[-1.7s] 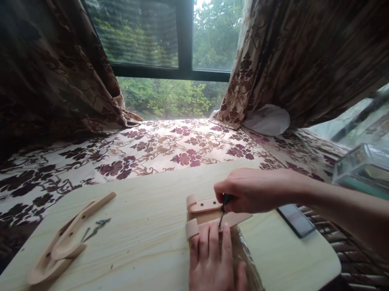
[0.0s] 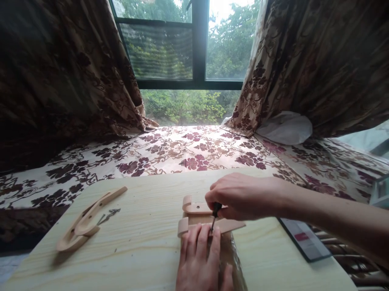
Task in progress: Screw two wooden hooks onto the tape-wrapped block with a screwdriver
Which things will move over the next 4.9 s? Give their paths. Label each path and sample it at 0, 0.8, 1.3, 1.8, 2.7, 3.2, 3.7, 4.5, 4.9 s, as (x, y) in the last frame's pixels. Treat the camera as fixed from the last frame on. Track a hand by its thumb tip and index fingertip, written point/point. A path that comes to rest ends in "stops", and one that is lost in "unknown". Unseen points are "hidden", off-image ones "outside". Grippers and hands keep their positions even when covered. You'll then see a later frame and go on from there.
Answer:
left hand: (219, 259)/(218, 229) (228, 258)/(216, 231) (229, 264)/(215, 231) (225, 255)/(218, 229) (222, 255)/(218, 230) (226, 259)/(219, 231) (227, 253)/(220, 227) unknown
right hand: (221, 212)/(218, 218) (225, 212)/(220, 216) (224, 213)/(223, 218) (224, 212)/(222, 216) (224, 208)/(227, 215) (223, 208)/(224, 212) (220, 210)/(224, 212) (223, 213)/(227, 218) (220, 210)/(224, 213)

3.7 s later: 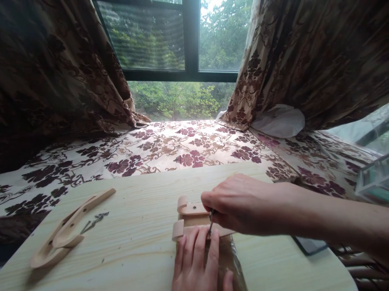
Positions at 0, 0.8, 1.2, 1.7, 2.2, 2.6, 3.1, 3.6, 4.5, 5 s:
right hand: (218, 214)/(222, 217) (221, 218)/(227, 223) (219, 214)/(222, 217) (220, 215)/(228, 219) (222, 217)/(227, 221) (225, 215)/(227, 221) (224, 213)/(225, 218) (220, 217)/(227, 219) (219, 214)/(228, 220) (218, 215)/(226, 225)

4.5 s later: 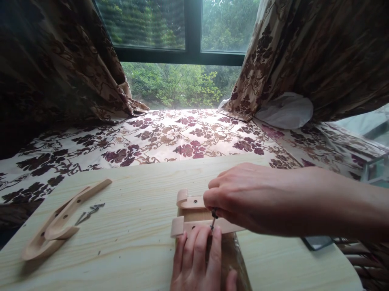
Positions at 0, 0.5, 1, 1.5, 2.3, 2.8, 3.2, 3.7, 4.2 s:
left hand: (230, 262)/(217, 230) (231, 265)/(218, 233) (230, 264)/(217, 232) (231, 263)/(219, 232) (231, 266)/(218, 233) (226, 267)/(218, 232) (225, 264)/(218, 231) (225, 265)/(219, 232) (221, 263)/(218, 231)
right hand: (224, 212)/(235, 221) (223, 214)/(234, 228) (225, 216)/(233, 225) (220, 213)/(233, 218) (224, 214)/(234, 225) (217, 217)/(212, 216) (215, 215)/(216, 208) (216, 212)/(218, 209) (221, 213)/(223, 214)

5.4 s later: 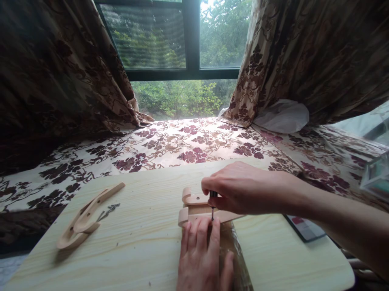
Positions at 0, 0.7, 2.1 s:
right hand: (217, 199)/(220, 200) (227, 203)/(228, 208) (208, 197)/(212, 202)

